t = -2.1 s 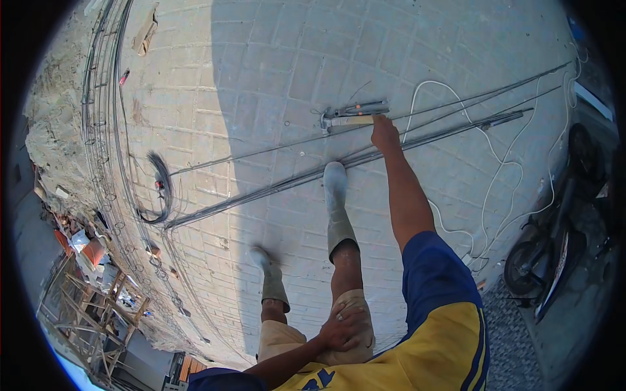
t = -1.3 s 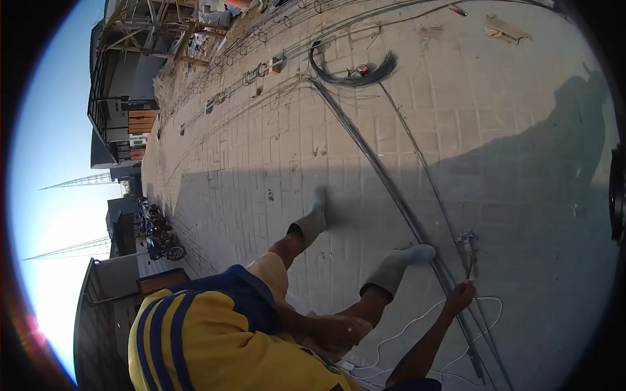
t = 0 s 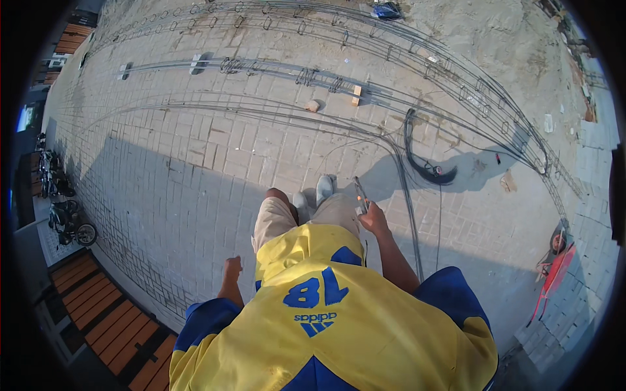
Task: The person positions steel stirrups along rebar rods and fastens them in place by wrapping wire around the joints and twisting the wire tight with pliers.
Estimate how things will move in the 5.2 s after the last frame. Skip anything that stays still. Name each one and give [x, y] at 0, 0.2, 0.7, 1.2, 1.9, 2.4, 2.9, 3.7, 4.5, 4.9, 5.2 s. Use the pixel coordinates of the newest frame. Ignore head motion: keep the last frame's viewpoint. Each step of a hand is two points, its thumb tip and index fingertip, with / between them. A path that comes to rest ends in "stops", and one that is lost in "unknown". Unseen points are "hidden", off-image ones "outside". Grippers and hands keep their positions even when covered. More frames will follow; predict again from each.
pliers with orange and black handles: [361, 196] [384, 192] [383, 165] [414, 120] [406, 114] [405, 127] [405, 126] [396, 129] stops
rectangular steel stirrup: [338, 85] [338, 85] [338, 85] [338, 85] [338, 85] [360, 86] [361, 87] [358, 85] [372, 90] stops
rectangular steel stirrup: [335, 84] [335, 84] [335, 84] [335, 84] [335, 84] [358, 85] [359, 86] [355, 84] [327, 78] stops
rectangular steel stirrup: [333, 84] [333, 84] [333, 84] [333, 84] [333, 84] [357, 85] [357, 86] [355, 87] [321, 78] [309, 75] [310, 72]
left hand: [250, 246]/[250, 251] [239, 243]/[236, 244] [278, 90]/[276, 90] [355, 83]/[353, 80] [357, 82]/[351, 84] [352, 92]/[349, 90] [355, 94]/[350, 95] [360, 87]/[356, 91] [312, 65]/[306, 68] [310, 68]/[306, 67] [357, 85]/[357, 82]
right hand: [371, 215]/[378, 201] [376, 203]/[380, 203] [370, 168]/[373, 168] [410, 123]/[413, 121] [401, 116]/[405, 114] [399, 132]/[402, 128] [396, 131]/[399, 128] [365, 90]/[367, 92] [373, 95]/[378, 100] stops

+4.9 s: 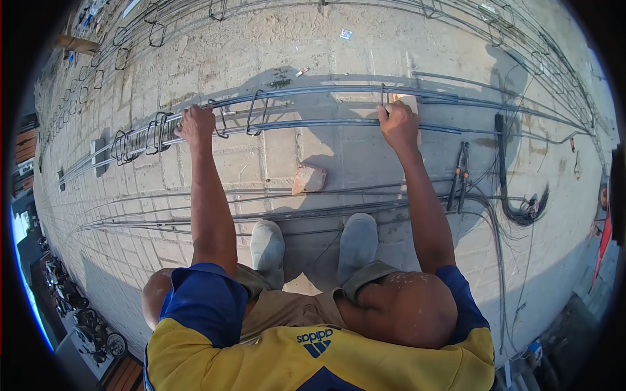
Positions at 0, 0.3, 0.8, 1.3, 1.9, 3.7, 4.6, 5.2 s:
length of thin tie wire: hidden hidden hidden hidden hidden [514, 233] [378, 197] [371, 143]
left hand: [214, 101]/[206, 104] [340, 98]/[335, 89] [350, 120]/[343, 113] [353, 107]/[352, 99] [361, 119]/[362, 112] [417, 171]/[417, 174] [391, 157]/[391, 158] [361, 116]/[355, 111]
right hand: [381, 107]/[389, 113] [392, 120]/[394, 116] [410, 119]/[408, 102] [428, 120]/[431, 99] [424, 151]/[426, 147] unknown

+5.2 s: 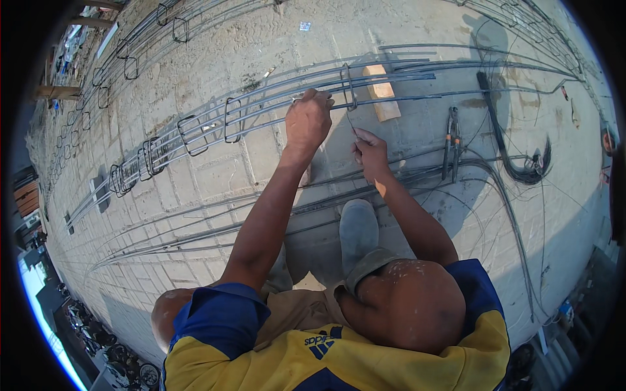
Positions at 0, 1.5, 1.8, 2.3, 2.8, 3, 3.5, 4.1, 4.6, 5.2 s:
length of thin tie wire: [352, 126] [363, 105] [365, 98] [401, 95] [386, 138] [372, 151] [373, 161] [449, 121] [473, 63] [350, 26]
left hand: [333, 100]/[328, 97] [358, 99]/[351, 101] [364, 99]/[354, 99] [365, 98]/[354, 100] [354, 92]/[348, 99] [349, 97]/[339, 103] [369, 138]/[371, 118] [409, 167]/[406, 178] [416, 195]/[433, 200] [390, 150]/[389, 140]
right hand: [357, 136]/[351, 127] [370, 110]/[374, 111] [371, 87]/[373, 85] [413, 110]/[419, 99] [414, 156]/[406, 148] [400, 168]/[392, 161] [403, 166]/[395, 161] [497, 98]/[488, 70] unknown

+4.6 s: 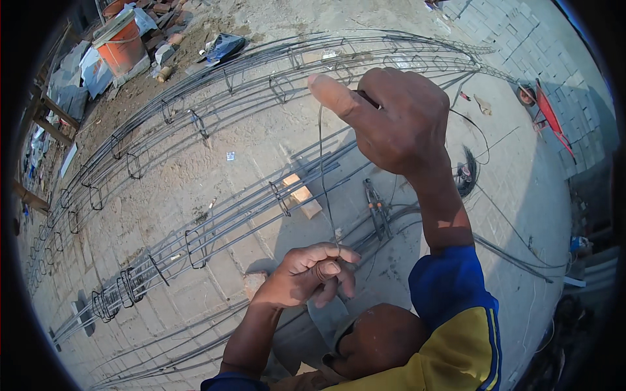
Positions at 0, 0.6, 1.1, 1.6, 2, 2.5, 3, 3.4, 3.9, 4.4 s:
length of thin tie wire: [322, 161] [248, 172] [243, 165] [162, 203] [229, 177] [194, 242] [217, 231] [240, 232] [280, 226] [276, 216]
left hand: [331, 257]/[348, 255] [305, 236]/[299, 230] [275, 264]/[291, 262] [104, 193]/[100, 164] [233, 243]/[251, 199] [152, 215]/[156, 184] [188, 197]/[203, 189] [207, 190]/[222, 183] [266, 219]/[273, 239] [256, 195]/[272, 198]
right hand: [349, 90]/[325, 74] [256, 38]/[273, 43] [242, 61]/[257, 61] [225, 177]/[220, 177] [245, 129]/[232, 118] [265, 226]/[233, 220] [278, 202]/[270, 196] [279, 238]/[272, 236] [284, 224]/[268, 214] [282, 230]/[275, 227]

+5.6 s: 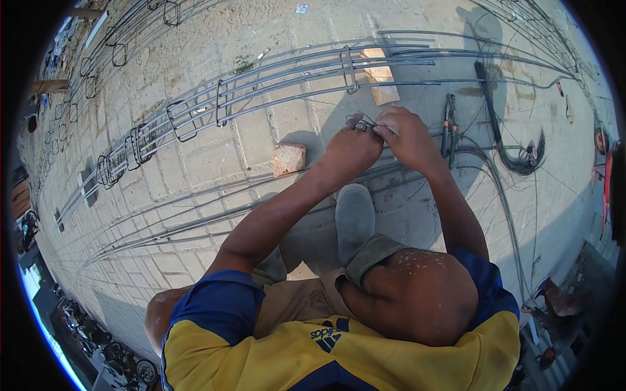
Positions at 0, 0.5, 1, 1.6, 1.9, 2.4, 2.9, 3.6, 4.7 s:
length of thin tie wire: [364, 120] [400, 104] [383, 102] [362, 100] [354, 104] [391, 136] [369, 148] [363, 129] [356, 122]
left hand: [369, 143]/[372, 135] [399, 167]/[410, 140] [389, 122]/[386, 109] [353, 101]/[356, 113] [349, 107]/[355, 116] [378, 140]/[366, 139] [349, 83]/[342, 71] [356, 83]/[352, 68] [361, 81]/[348, 57]
right hand: [378, 126]/[379, 125] [411, 102]/[411, 106] [396, 110]/[386, 111] [371, 112]/[372, 108] [365, 107]/[351, 99] [397, 118]/[391, 114] [367, 139]/[366, 140] [365, 117]/[360, 115] [358, 110]/[353, 109]

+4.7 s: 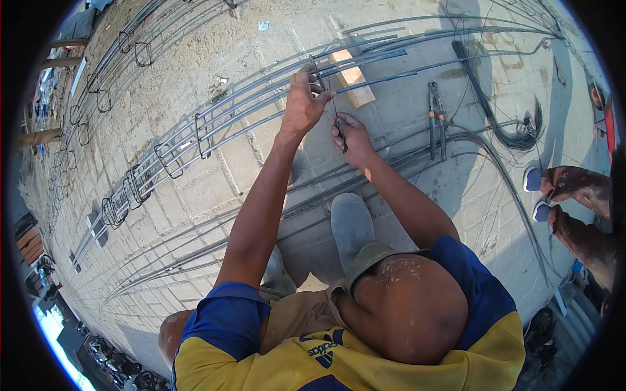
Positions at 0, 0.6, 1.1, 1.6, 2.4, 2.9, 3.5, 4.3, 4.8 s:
length of thin tie wire: [338, 129] [385, 155] [432, 288] outside [374, 359] [158, 305] [146, 341] [173, 341] [225, 377]
left hand: [333, 88]/[316, 66] [189, 181]/[189, 159] [201, 348]/[187, 332] [148, 384]/[150, 378] unknown
right hand: [338, 117]/[333, 117] [386, 149]/[383, 147] [440, 272]/[432, 274] outside [373, 375]/[385, 355] [174, 314]/[175, 312] [161, 350]/[160, 344] [192, 342]/[184, 340] [224, 380]/[229, 378]

